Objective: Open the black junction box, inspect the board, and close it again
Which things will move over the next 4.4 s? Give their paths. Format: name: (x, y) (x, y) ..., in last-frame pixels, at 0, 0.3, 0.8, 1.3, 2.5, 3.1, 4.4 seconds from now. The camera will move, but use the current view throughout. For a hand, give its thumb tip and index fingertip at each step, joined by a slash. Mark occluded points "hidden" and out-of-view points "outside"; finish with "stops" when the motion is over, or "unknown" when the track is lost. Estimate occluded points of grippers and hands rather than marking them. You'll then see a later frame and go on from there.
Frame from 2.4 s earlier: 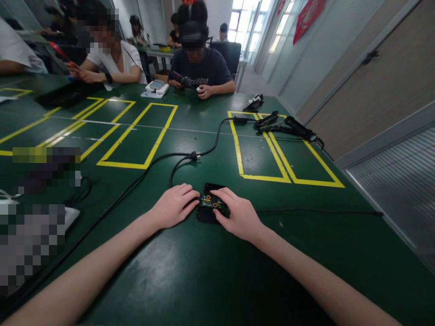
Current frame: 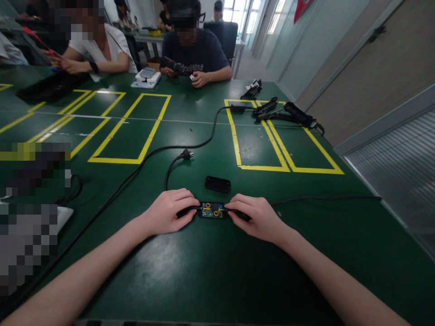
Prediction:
black junction box lid: (217, 185) (217, 185) (217, 185) (216, 194) (214, 199) (213, 202) (211, 211)
left hand: (195, 208)/(200, 209) (196, 210)/(197, 216) (198, 212)/(204, 197) (202, 219)/(208, 181) (200, 218)/(207, 187) (202, 218)/(206, 194) (202, 218)/(202, 211)
right hand: (230, 212)/(224, 212) (230, 214)/(224, 215) (232, 198)/(224, 184) (226, 199)/(223, 198) (228, 200)/(220, 196) (228, 204)/(217, 200) (224, 218)/(222, 213)

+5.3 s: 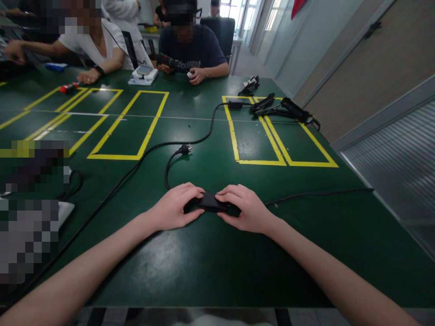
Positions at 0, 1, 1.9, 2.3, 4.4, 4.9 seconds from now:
black junction box lid: (211, 200) (207, 203) (210, 206) (209, 206) (334, 162) (303, 173)
black junction box base: (211, 208) (209, 211) (210, 213) (209, 212) (326, 177) (325, 175)
left hand: (202, 210)/(203, 203) (214, 209)/(206, 205) (215, 214)/(206, 207) (213, 213)/(208, 203) (203, 203)/(212, 195) (203, 203)/(212, 196)
right hand: (220, 212)/(216, 204) (221, 211)/(209, 200) (213, 218)/(207, 200) (215, 215)/(204, 203) (334, 169)/(340, 169) (330, 166)/(347, 160)

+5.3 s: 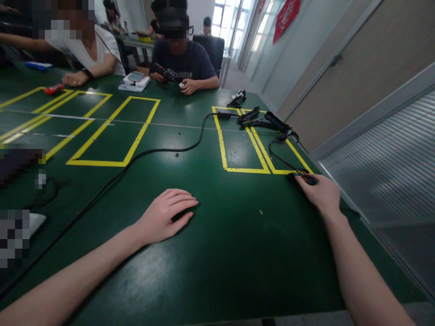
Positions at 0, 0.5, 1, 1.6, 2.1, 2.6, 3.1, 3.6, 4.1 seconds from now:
circuit board with black power cable: (304, 177) (203, 223) (214, 217) (214, 210) (211, 214) (211, 207) (197, 215) (195, 209) (195, 215)
black junction box lid: (251, 193) (178, 220) (189, 204) (186, 198) stops
black junction box base: (298, 182) (197, 248) (197, 248) (205, 242) (188, 235) stops
left hand: (192, 213)/(200, 205) (194, 220)/(201, 208) (187, 215)/(192, 210) (200, 246)/(198, 245) (189, 224)/(192, 220) (187, 217)/(191, 208) (194, 224)/(198, 202) (183, 208)/(184, 204) (178, 214)/(177, 214)
right hand: (294, 177)/(299, 178) (202, 229)/(196, 219) (210, 225)/(203, 213) (210, 216)/(206, 207) (207, 220)/(203, 207) (224, 209)/(214, 202) (205, 213)/(200, 213) (204, 208)/(200, 205) (218, 204)/(224, 215)

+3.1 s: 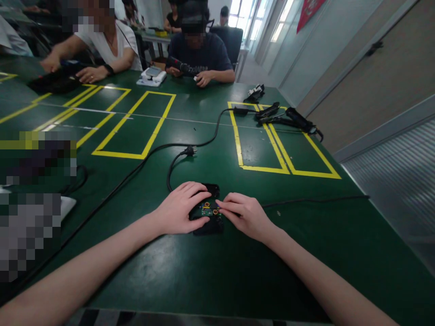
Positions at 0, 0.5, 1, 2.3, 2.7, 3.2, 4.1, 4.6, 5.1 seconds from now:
black junction box lid: (210, 190) (210, 190) (210, 190) (210, 190) (212, 189) (213, 198) (212, 215) (218, 211) (217, 213)
black junction box base: (208, 226) (208, 226) (208, 226) (208, 226) (208, 226) (208, 226) (211, 223) (216, 218) (215, 220)
left hand: (207, 219)/(212, 198) (197, 203)/(198, 198) (193, 207)/(191, 208) (191, 207)/(192, 210) (197, 209)/(200, 193) (199, 217)/(206, 197) (202, 219)/(207, 202) (205, 217)/(207, 204) (211, 218)/(209, 203)
right hand: (219, 209)/(213, 208) (218, 204)/(213, 201) (233, 201)/(238, 213) (227, 211)/(222, 211) (225, 208)/(219, 196) (225, 200)/(219, 200) (222, 221)/(223, 215) (217, 221)/(217, 210) (215, 220)/(214, 208)

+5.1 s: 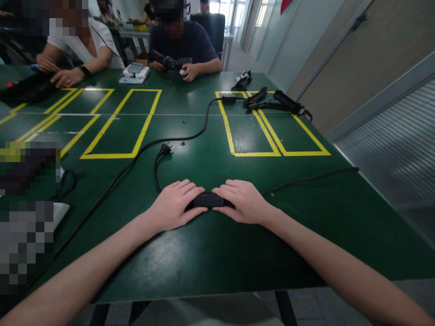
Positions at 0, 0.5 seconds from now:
left hand: (207, 207)/(205, 194) (210, 198)/(200, 210)

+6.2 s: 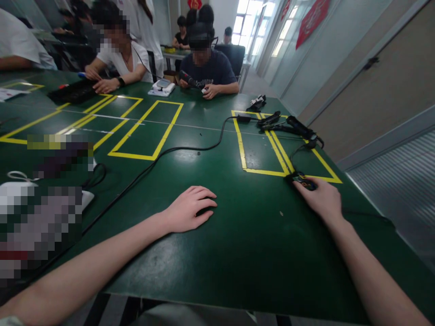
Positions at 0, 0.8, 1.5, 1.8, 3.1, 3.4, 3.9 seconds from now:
circuit board with black power cable: (301, 180) (242, 205) (229, 213) (222, 210) (218, 210) stops
black junction box lid: hidden (214, 199) (221, 194) stops
black junction box base: (293, 182) (215, 220) (218, 225) stops
left hand: (212, 212)/(217, 209) (222, 227)/(225, 203) (222, 219)/(219, 207) (214, 217)/(213, 206) (206, 212)/(207, 206) (208, 211)/(212, 198) (208, 207)/(212, 199)
right hand: (293, 181)/(300, 181) (238, 208)/(232, 200) (227, 221)/(220, 201) (228, 226)/(221, 199) (225, 217)/(217, 202) (225, 213)/(218, 202) (234, 211)/(230, 206)

